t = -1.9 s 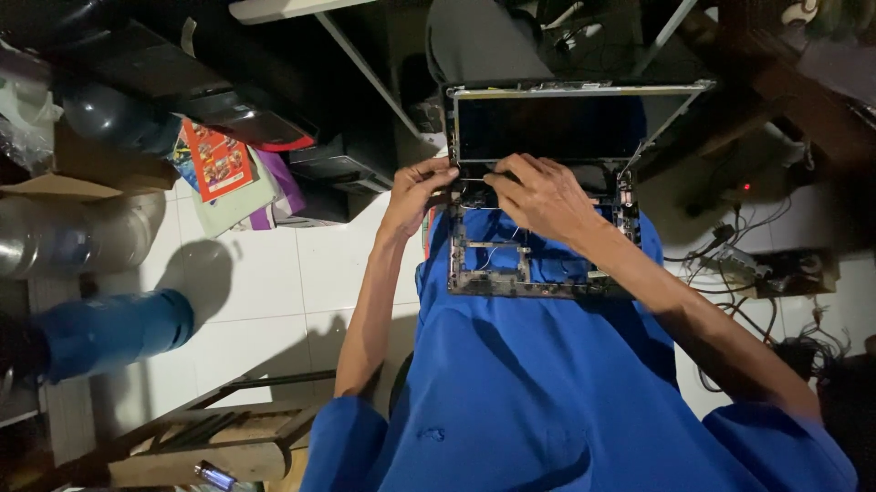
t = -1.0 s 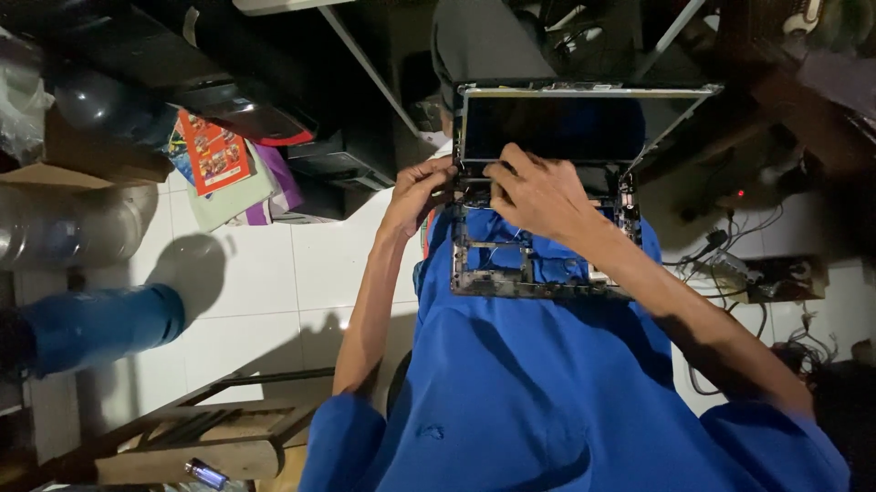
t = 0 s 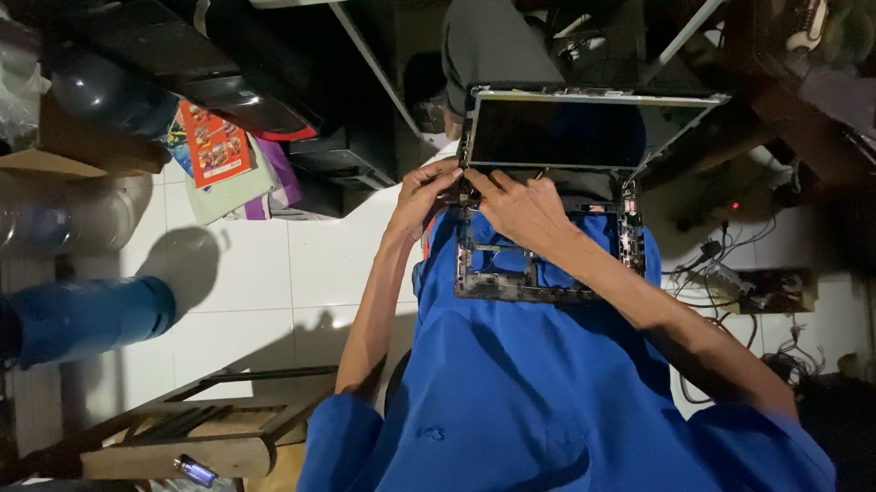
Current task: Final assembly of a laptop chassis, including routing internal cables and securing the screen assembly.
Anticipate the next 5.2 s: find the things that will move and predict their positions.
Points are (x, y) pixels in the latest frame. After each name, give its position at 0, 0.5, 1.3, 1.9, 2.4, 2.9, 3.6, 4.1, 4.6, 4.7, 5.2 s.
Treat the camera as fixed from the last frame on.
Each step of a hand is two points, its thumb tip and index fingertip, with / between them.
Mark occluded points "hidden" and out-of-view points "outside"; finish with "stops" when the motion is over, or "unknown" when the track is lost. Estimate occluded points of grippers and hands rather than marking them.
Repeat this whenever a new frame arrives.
right hand: (486, 197)/(469, 174) (486, 198)/(470, 175) (495, 206)/(476, 187) (504, 185)/(503, 179) (500, 181)/(502, 183) (501, 172)/(501, 179) (500, 176)/(502, 183) stops

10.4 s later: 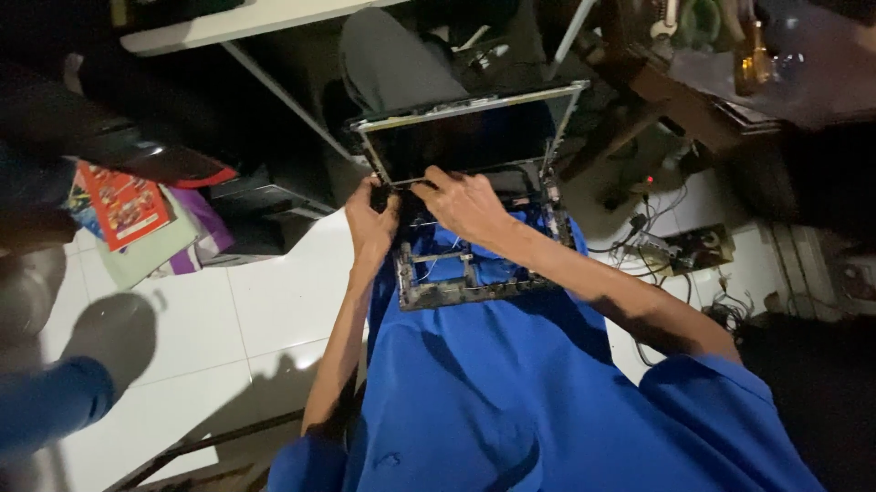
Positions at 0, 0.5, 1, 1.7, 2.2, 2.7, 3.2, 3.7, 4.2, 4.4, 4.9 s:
left hand: (394, 193)/(386, 181) (379, 198)/(384, 189) (379, 199)/(386, 192) (385, 198)/(391, 196) (385, 195)/(388, 191) (386, 198)/(374, 207) stops
right hand: (425, 194)/(421, 194) (423, 192)/(418, 192) (422, 196)/(418, 200) (412, 203)/(422, 213) (410, 211)/(423, 212) (409, 215)/(413, 207) (413, 213)/(407, 203) (420, 223)/(411, 215) stops

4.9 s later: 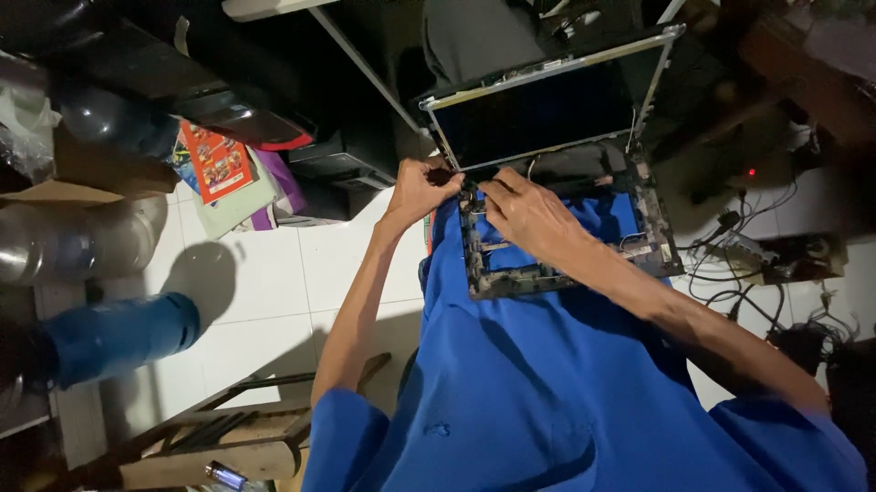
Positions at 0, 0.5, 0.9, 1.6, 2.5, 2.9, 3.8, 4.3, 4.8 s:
right hand: (484, 207)/(481, 190) (484, 200)/(481, 190) (480, 203)/(478, 201) (485, 204)/(481, 190) (483, 211)/(477, 190) (482, 210)/(479, 191) (484, 208)/(482, 197) (480, 205)/(481, 198) (479, 211)/(483, 213)

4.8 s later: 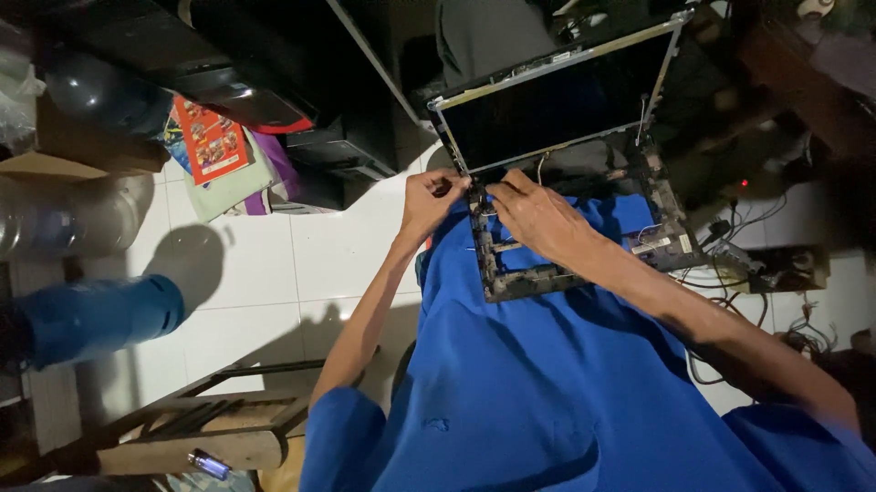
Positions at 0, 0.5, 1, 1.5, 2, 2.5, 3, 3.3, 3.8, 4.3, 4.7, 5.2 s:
right hand: (488, 204)/(491, 207) (492, 207)/(489, 193) (495, 201)/(493, 192) (495, 212)/(493, 201) (492, 216)/(487, 201) (503, 223)/(491, 214) (508, 204)/(510, 202) (511, 199)/(513, 191) (509, 198)/(512, 200) (495, 215)/(492, 213) (491, 216)/(489, 207) (497, 214)/(497, 205)

